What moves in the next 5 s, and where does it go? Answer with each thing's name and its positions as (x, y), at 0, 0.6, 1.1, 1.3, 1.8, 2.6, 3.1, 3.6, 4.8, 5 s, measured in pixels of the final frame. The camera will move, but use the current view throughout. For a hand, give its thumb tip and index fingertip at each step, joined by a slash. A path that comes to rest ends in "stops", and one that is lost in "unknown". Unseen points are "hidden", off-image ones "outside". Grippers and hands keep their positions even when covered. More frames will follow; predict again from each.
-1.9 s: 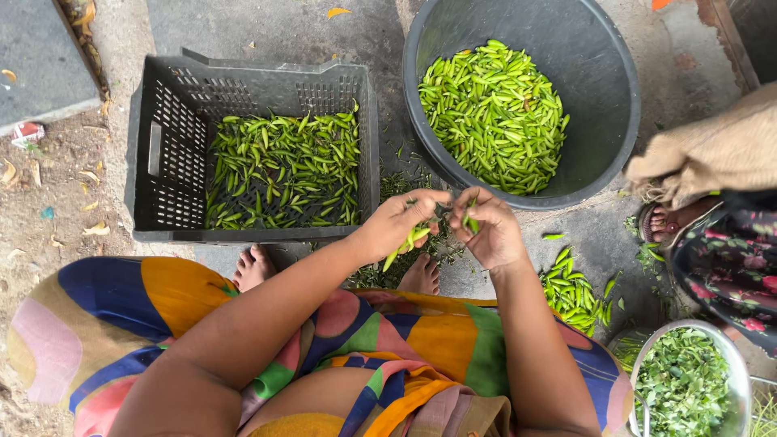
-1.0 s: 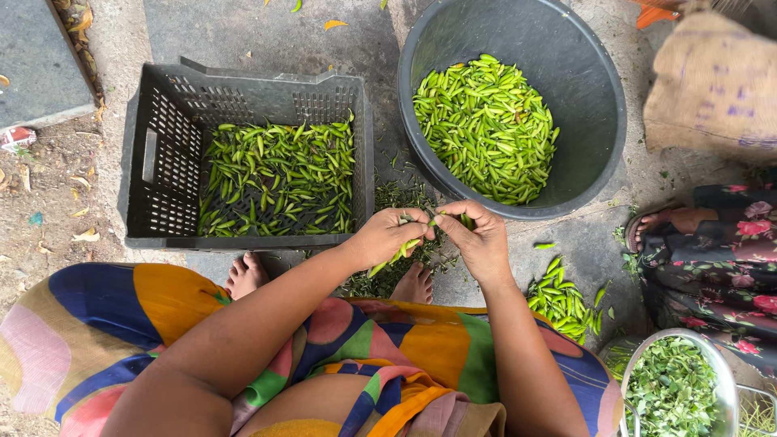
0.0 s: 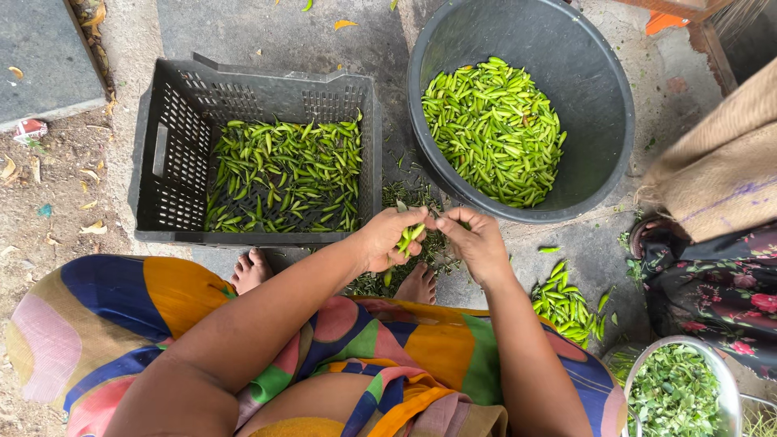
handful of green chilies: (410, 237) (404, 224) (404, 244) (404, 235) (403, 222) (413, 213) (399, 213) (390, 222) (419, 215) (415, 220)
left hand: (425, 207)/(432, 226) (410, 188)/(423, 206) (423, 223)/(437, 220) (414, 217)/(425, 208) (412, 207)/(420, 187) (425, 218)/(433, 186) (399, 219)/(416, 188) (402, 214)/(413, 194) (419, 224)/(432, 195) (415, 239)/(427, 183)
right hand: (439, 223)/(437, 227) (399, 242)/(409, 228) (418, 239)/(418, 233) (445, 221)/(446, 220) (439, 222)/(437, 223) (432, 220)/(432, 213) (447, 215)/(441, 213) (406, 235)/(408, 221) (447, 213)/(449, 213) (419, 231)/(421, 227)

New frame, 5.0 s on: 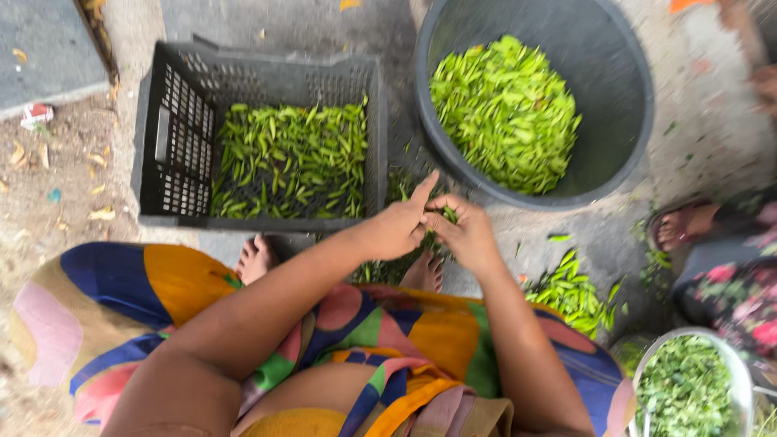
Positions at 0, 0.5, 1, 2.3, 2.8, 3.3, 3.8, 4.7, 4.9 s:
handful of green chilies: (420, 207) (408, 222) (406, 224) (398, 199) (403, 203) (388, 185) (388, 188) (386, 195) (392, 196)
left hand: (420, 226)/(434, 168) (421, 205)/(441, 187) (422, 209)/(433, 198) (406, 182)/(420, 158) (411, 174)/(426, 170) (401, 163)/(407, 158) (397, 161)/(404, 158) (396, 164)/(403, 167) (402, 165)/(410, 167)
right hand: (425, 218)/(427, 214) (473, 197)/(473, 193) (572, 154)/(572, 155) (462, 195)/(462, 195) (407, 218)/(413, 208) (469, 195)/(470, 197) (426, 208)/(418, 207) (464, 189)/(452, 193) (422, 208)/(416, 208)

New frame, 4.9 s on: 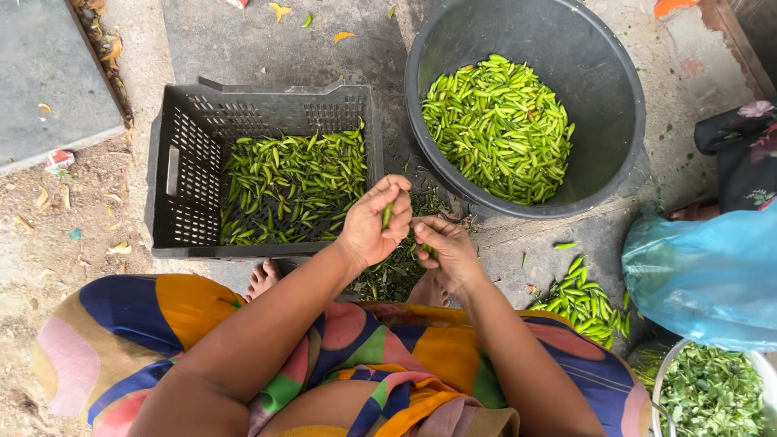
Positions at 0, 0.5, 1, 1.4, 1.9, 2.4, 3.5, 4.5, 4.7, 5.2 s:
left hand: (394, 185)/(403, 186) (403, 221)/(407, 201) (409, 214)/(413, 209) (413, 219)/(413, 216) (418, 243)/(419, 245) (357, 295)/(359, 292) (391, 283)/(390, 281) (390, 300)/(388, 300) (379, 294)/(377, 294) (392, 292)/(389, 290)
right hand: (419, 225)/(414, 225) (439, 213)/(436, 216) (433, 220)/(435, 208) (403, 238)/(408, 234) (475, 221)/(468, 217) (578, 171)/(591, 157) (414, 248)/(416, 250) (382, 201)/(380, 206) (401, 211)/(396, 211) (413, 233)/(414, 238)

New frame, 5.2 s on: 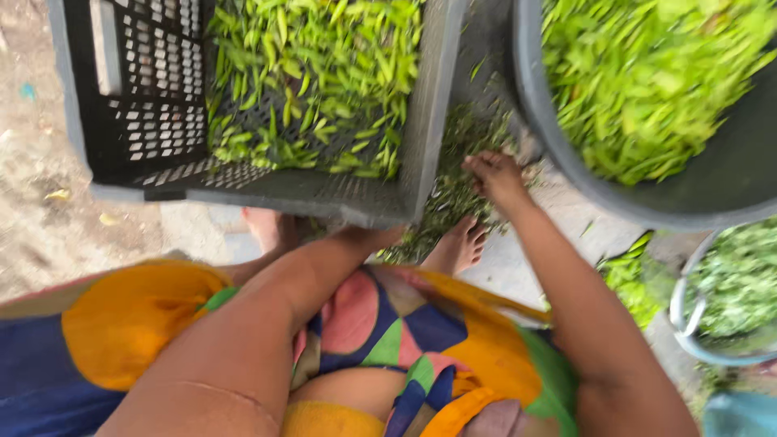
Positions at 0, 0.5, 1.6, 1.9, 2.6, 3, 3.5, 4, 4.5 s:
left hand: (418, 224)/(415, 218) (421, 246)/(418, 241) (419, 321)/(418, 315) (414, 313)/(414, 317) (360, 240)/(368, 232) (368, 249)/(367, 246) (322, 196)/(316, 176) (340, 229)/(345, 220) (401, 272)/(404, 264)
right hand: (462, 160)/(460, 166) (419, 248)/(426, 244) (395, 241)/(393, 237) (380, 256)/(383, 250) (389, 241)/(381, 240) (384, 229)/(388, 235) (407, 222)/(411, 222) (371, 237)/(368, 230) (419, 226)/(431, 222)

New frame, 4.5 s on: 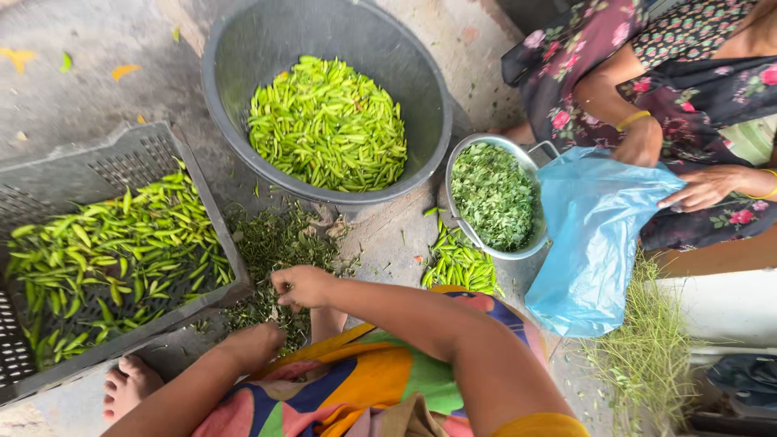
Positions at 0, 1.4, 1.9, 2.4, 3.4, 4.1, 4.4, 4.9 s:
small green chili: hidden (281, 215) (296, 221) (271, 225) hidden hidden hidden hidden
bunch of green chilies: hidden hidden hidden hidden hidden (171, 206) (143, 188) (102, 157)
left hand: (283, 351)/(283, 345) (280, 217)/(284, 215) (299, 231)/(301, 233) (265, 242)/(271, 239) (179, 203)/(136, 239) (177, 205)/(148, 215) (162, 191)/(140, 174) (102, 131)/(108, 125)
right hand: (273, 306)/(280, 297) (310, 227)/(306, 223) (306, 217)/(301, 208) (277, 219)/(278, 221) (370, 157)/(364, 145) (355, 169)/(349, 162) (354, 179)/(345, 171) (299, 182)/(295, 170)

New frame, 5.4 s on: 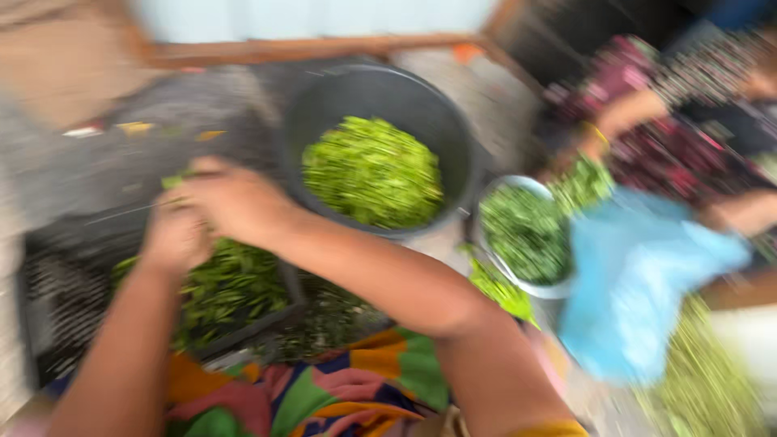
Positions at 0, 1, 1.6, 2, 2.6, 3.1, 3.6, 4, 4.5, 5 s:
bunch of green chilies: (177, 185) (242, 210) (276, 214) (264, 210) (269, 222) (267, 214) (304, 231) (302, 234) (298, 237) (306, 241)
left hand: (222, 194)/(223, 174) (247, 203)/(245, 192) (284, 204)/(288, 200) (269, 199)/(274, 196) (275, 211)/(277, 207) (277, 209)/(282, 198) (318, 229)/(323, 224) (312, 224)/(319, 223) (312, 225)/(316, 226) (314, 229)/(326, 209)
right hand: (202, 217)/(176, 202) (339, 209)/(343, 219) (303, 192)/(304, 194) (303, 188)/(306, 188) (307, 221)/(305, 220) (350, 196)/(347, 198) (314, 214)/(318, 212) (322, 197)/(323, 201) (317, 230)/(312, 220) (328, 227)/(327, 229)

